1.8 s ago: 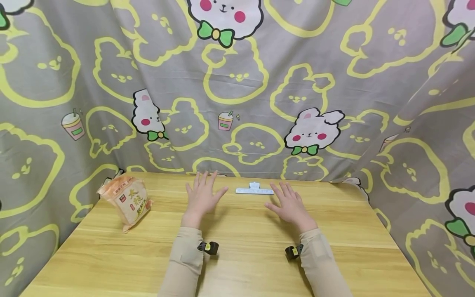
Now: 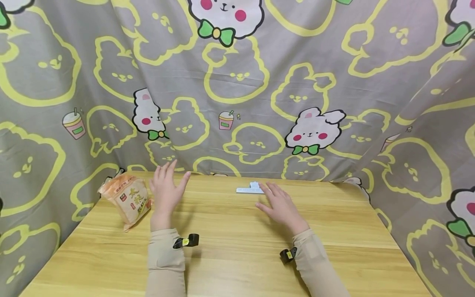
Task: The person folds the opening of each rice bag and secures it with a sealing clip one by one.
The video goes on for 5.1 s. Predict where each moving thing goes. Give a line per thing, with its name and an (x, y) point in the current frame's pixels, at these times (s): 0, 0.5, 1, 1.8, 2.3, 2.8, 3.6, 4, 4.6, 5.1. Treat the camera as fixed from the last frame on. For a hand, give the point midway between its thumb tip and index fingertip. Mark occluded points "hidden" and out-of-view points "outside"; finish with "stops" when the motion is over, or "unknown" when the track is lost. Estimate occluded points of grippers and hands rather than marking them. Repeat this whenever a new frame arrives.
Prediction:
left hand: (181, 167) (166, 168) (150, 168) (126, 172) (117, 176) unknown
right hand: (258, 195) (255, 196) (251, 200) (246, 201) unknown

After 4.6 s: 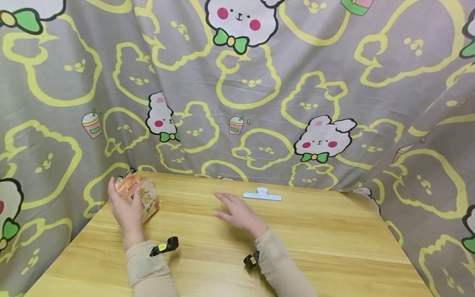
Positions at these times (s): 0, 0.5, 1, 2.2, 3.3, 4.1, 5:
orange and white rice bag: (141, 198) (141, 197) (143, 195) (146, 195) (146, 194) (150, 190) (162, 187)
left hand: (122, 183) (122, 182) (120, 183) (121, 183) (124, 178) (132, 176) (146, 174)
right hand: (214, 204) (203, 202) (196, 201) (187, 203) (181, 199) (176, 189) (176, 187)

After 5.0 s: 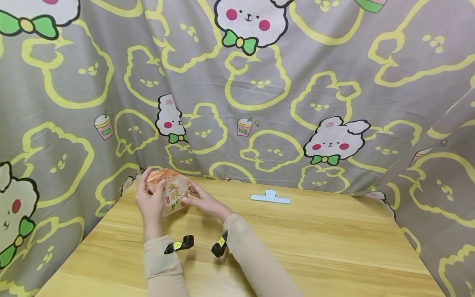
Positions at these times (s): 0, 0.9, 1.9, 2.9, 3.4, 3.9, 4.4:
orange and white rice bag: (170, 191) (181, 190) (201, 188) (214, 187) (222, 188) (231, 188) (242, 192)
left hand: (155, 175) (167, 172) (191, 168) (206, 169) (215, 169) (227, 171) (238, 174)
right hand: (185, 189) (193, 190) (211, 188) (223, 189) (230, 190) (240, 192) (250, 195)

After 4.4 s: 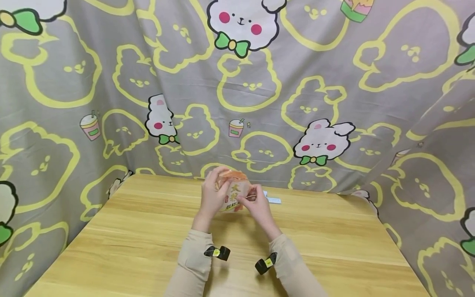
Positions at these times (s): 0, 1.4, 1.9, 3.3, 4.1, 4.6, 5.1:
orange and white rice bag: (235, 192) (251, 202) (253, 205) (252, 210) stops
left hand: (231, 175) (251, 185) (252, 188) (249, 194) stops
right hand: (242, 195) (262, 206) (265, 209) stops

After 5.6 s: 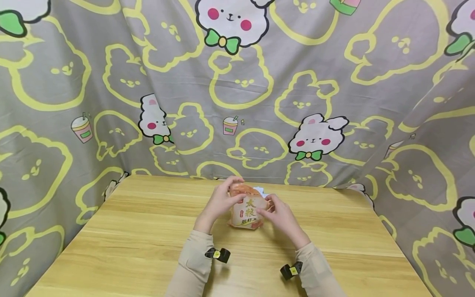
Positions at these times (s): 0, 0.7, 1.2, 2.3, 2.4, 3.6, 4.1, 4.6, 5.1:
right hand: (261, 206) (261, 203) (267, 193) (255, 191) (255, 191) (257, 195) (259, 199) (262, 201) (264, 201)

